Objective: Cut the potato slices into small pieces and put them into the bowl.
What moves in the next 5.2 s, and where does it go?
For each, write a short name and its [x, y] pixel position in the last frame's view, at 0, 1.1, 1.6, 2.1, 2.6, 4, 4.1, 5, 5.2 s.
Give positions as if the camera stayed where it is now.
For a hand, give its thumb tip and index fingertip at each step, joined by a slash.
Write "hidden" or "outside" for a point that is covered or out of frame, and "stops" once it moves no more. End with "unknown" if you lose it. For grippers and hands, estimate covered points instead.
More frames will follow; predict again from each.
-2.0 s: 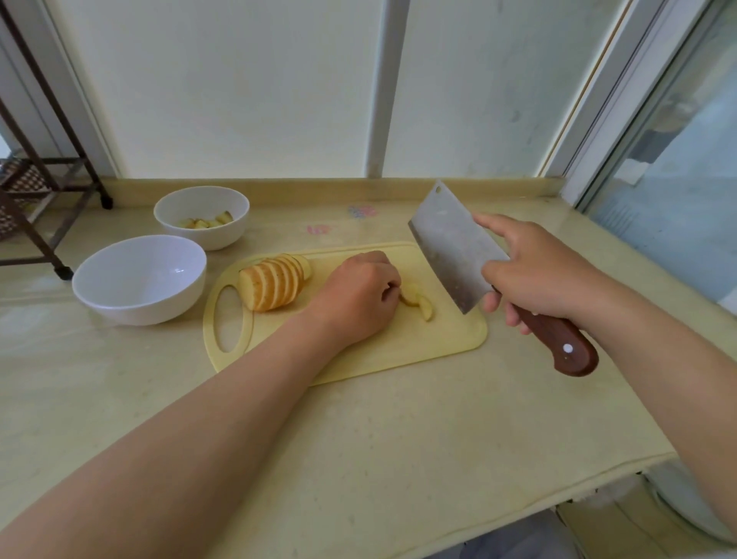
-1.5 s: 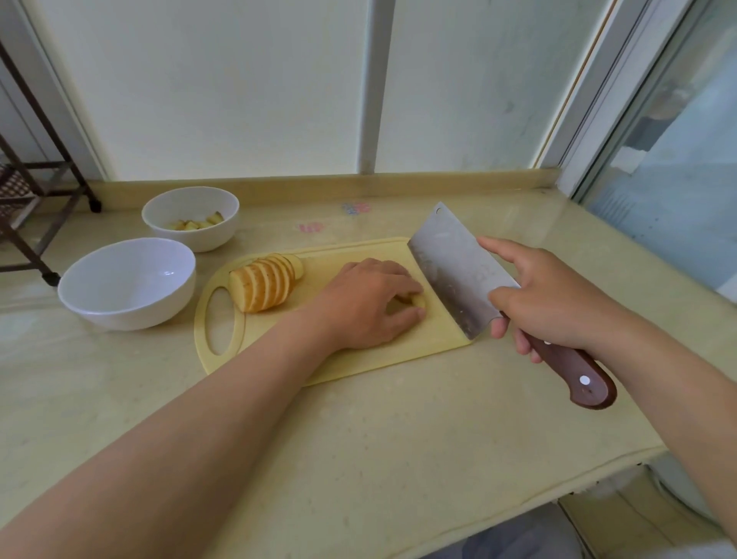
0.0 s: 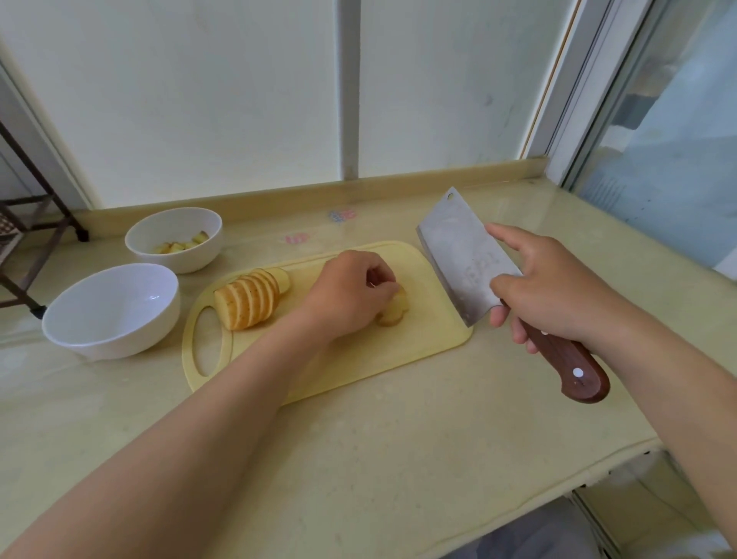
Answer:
cleaver with brown wooden handle: [501, 290] [455, 301] [458, 308] [434, 304] [442, 299] [487, 319] [482, 324] [455, 334] [460, 329]
potato slice: [391, 305] [394, 305] [396, 308] [393, 312] [392, 308] [390, 307] [392, 305] [400, 307] [404, 296]
left hand: [392, 281]/[395, 282] [404, 318]/[382, 309] [384, 313]/[395, 315] [385, 313]/[395, 313] [376, 312]/[385, 319] [385, 320]/[380, 297] [385, 316]/[381, 296] [388, 307]/[394, 291] [389, 296]/[400, 278]
right hand: [504, 279]/[482, 214] [457, 291]/[421, 228] [459, 295]/[422, 228] [439, 297]/[409, 230] [449, 290]/[419, 217] [491, 314]/[479, 259] [485, 321]/[471, 264] [455, 331]/[440, 274] [457, 323]/[445, 270]

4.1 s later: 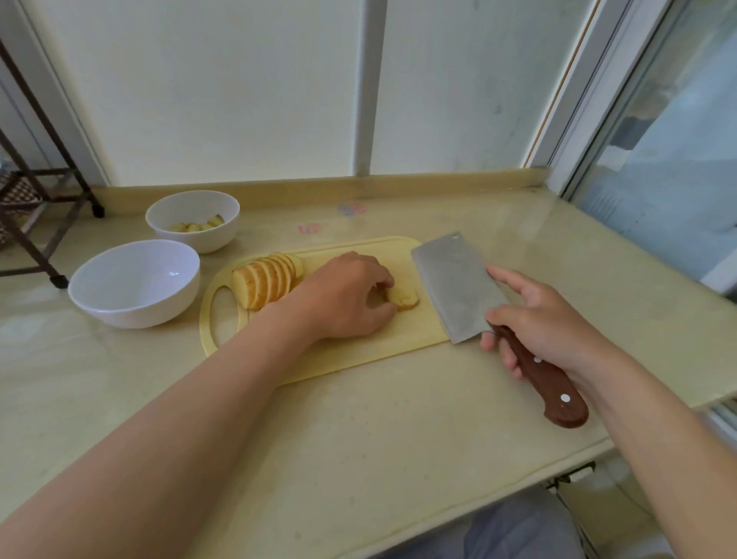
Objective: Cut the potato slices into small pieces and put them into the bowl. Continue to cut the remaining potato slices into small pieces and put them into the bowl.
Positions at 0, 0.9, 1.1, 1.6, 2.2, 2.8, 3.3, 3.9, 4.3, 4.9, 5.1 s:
cleaver with brown wooden handle: [486, 317] [461, 324] [465, 320] [377, 261] [237, 207] [289, 192] [451, 205] [474, 225] [432, 251] [407, 277] [410, 275]
potato slice: [402, 295] [410, 297] [414, 287] [320, 224] [186, 181] hidden hidden hidden hidden hidden hidden
left hand: [395, 305]/[391, 286] [398, 297]/[405, 282] [400, 286]/[411, 269] [345, 235]/[320, 159] [224, 180]/[200, 149] [158, 183]/[160, 161] [387, 244]/[390, 251] [438, 278]/[429, 281] [281, 187]/[281, 193] [307, 255]/[298, 229] [324, 266]/[295, 234]
right hand: [490, 314]/[479, 260] [462, 322]/[450, 267] [464, 315]/[454, 265] [373, 254]/[363, 201] [242, 200]/[221, 163] [285, 181]/[264, 137] [454, 202]/[446, 153] [488, 230]/[489, 183] [440, 252]/[428, 199] [412, 271]/[395, 218] [416, 272]/[397, 218]

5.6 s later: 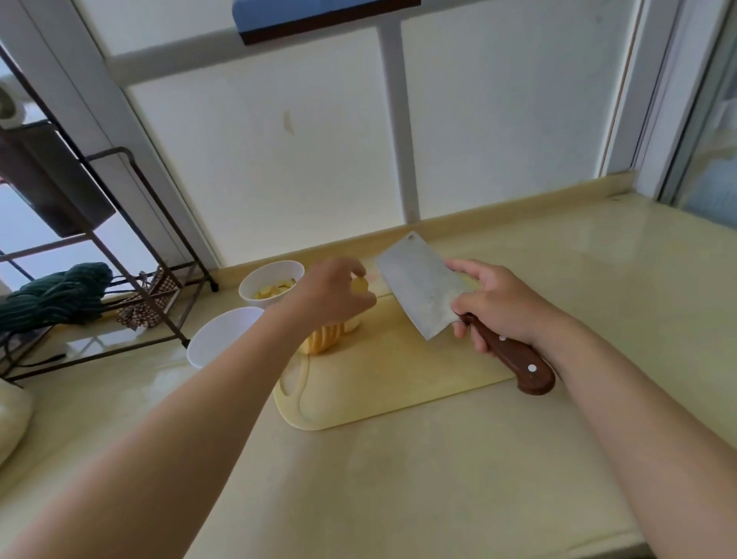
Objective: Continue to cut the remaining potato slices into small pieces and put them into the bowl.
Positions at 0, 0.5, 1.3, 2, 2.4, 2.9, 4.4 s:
cleaver with brown wooden handle: [454, 309] [483, 283] [487, 288] [483, 293] [484, 294] [477, 295] [493, 296]
stack of potato slices: [324, 337] [324, 337] [324, 337] [331, 326] [339, 315] [349, 311] [319, 324]
round potato slice: [358, 285] [432, 326] [442, 343] stops
left hand: [371, 293]/[365, 272] [420, 328]/[432, 313] [449, 344]/[436, 329] [355, 330]/[340, 299] [355, 328]/[350, 304] [363, 322]/[359, 316] [445, 347]/[437, 329]
right hand: [460, 305]/[440, 257] [492, 285]/[482, 235] [498, 287]/[479, 238] [494, 291]/[469, 244] [495, 291]/[470, 244] [491, 292]/[466, 244] [502, 292]/[473, 247]

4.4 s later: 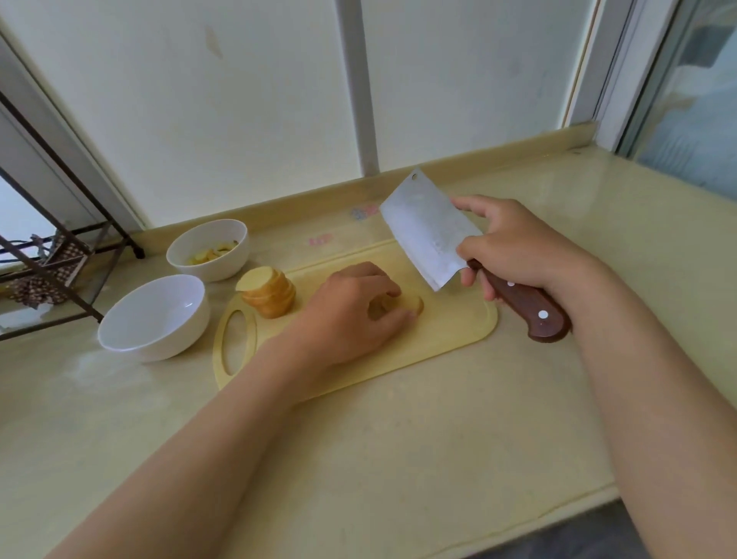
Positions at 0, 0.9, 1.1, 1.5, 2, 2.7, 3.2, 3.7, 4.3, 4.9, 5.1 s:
cleaver with brown wooden handle: [461, 254] [424, 267] [432, 267] [432, 272] [422, 287] [434, 285] [412, 286] [425, 283] [395, 277] [412, 288] [416, 294]
round potato slice: [404, 304] [418, 306] [416, 306] [417, 306] [417, 314] [414, 311] [413, 316] [407, 312] stops
left hand: [409, 311]/[400, 292] [414, 319]/[409, 319] [411, 313]/[406, 317] [410, 313]/[408, 320] [412, 315]/[422, 315] [404, 310]/[398, 323] [405, 315]/[406, 317] [391, 319]/[385, 330] [392, 324]/[390, 331] [393, 321]/[384, 330] [392, 322]/[384, 331]
right hand: [470, 249]/[439, 198] [432, 270]/[392, 219] [443, 265]/[419, 251] [449, 269]/[425, 255] [430, 287]/[368, 225] [447, 276]/[379, 214] [420, 285]/[357, 224] [442, 279]/[378, 212] [406, 279]/[346, 217] [431, 283]/[367, 215] [418, 288]/[357, 223]

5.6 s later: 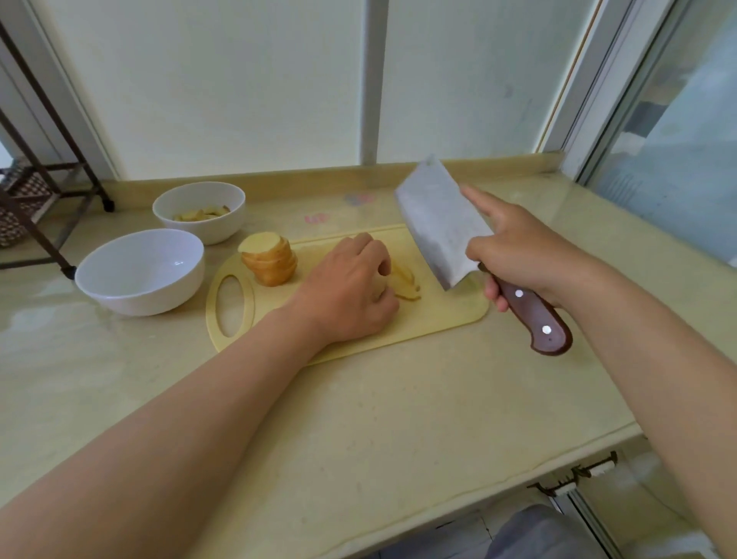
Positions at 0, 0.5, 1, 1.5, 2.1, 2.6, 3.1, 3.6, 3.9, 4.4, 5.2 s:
cleaver with brown wooden handle: [472, 251] [469, 285] [462, 258] [459, 279] [441, 258] [435, 288] [443, 243] [500, 305] [463, 312] [449, 297] [253, 203]
round potato slice: [402, 280] [407, 285] [406, 284] [401, 289] [400, 291] [391, 296] [396, 290] [399, 291] [407, 288] [404, 255] [197, 156]
left hand: [392, 291]/[385, 271] [397, 291]/[410, 268] [406, 290]/[379, 297] [400, 296]/[401, 278] [395, 294]/[392, 279] [384, 286]/[386, 283] [376, 286]/[380, 286] [391, 295]/[398, 274] [394, 294]/[397, 274] [394, 266]/[397, 244] [231, 173]/[206, 134]
right hand: [481, 250]/[457, 180] [477, 281]/[454, 219] [473, 251]/[431, 188] [469, 268]/[419, 198] [451, 253]/[413, 182] [434, 279]/[398, 204] [449, 236]/[421, 170] [503, 302]/[486, 238] [466, 311]/[448, 245] [439, 291]/[427, 232] [247, 197]/[218, 163]

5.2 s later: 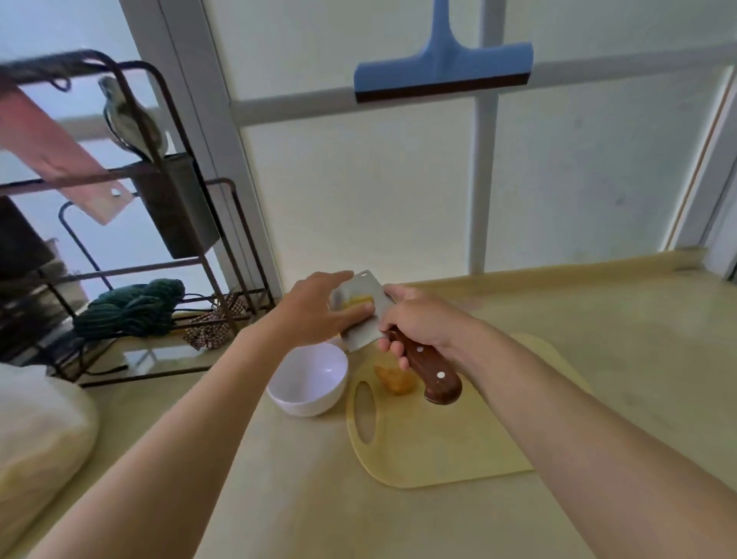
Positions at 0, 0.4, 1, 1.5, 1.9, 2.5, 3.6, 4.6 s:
cleaver with brown wooden handle: [389, 330] [390, 334] [485, 304] [640, 353] [669, 392] [594, 416] [620, 434] [584, 414]
round potato slice: [357, 303] [357, 299] [348, 332] stops
small potato slice: hidden hidden [592, 407] [592, 407] [566, 402] [532, 416] [538, 412] [530, 415]
left hand: [374, 307]/[354, 273] [373, 300]/[364, 275] [360, 282]/[359, 275] [582, 410]/[587, 407] [568, 406]/[573, 387] [523, 429]/[521, 430] [526, 412]/[525, 423] [520, 415]/[519, 426]
right hand: [385, 326]/[365, 300] [390, 333]/[366, 305] [484, 300]/[467, 257] [646, 354]/[622, 301] [675, 391]/[651, 328] [610, 412]/[557, 331] [614, 415]/[549, 343] [590, 406]/[528, 336]

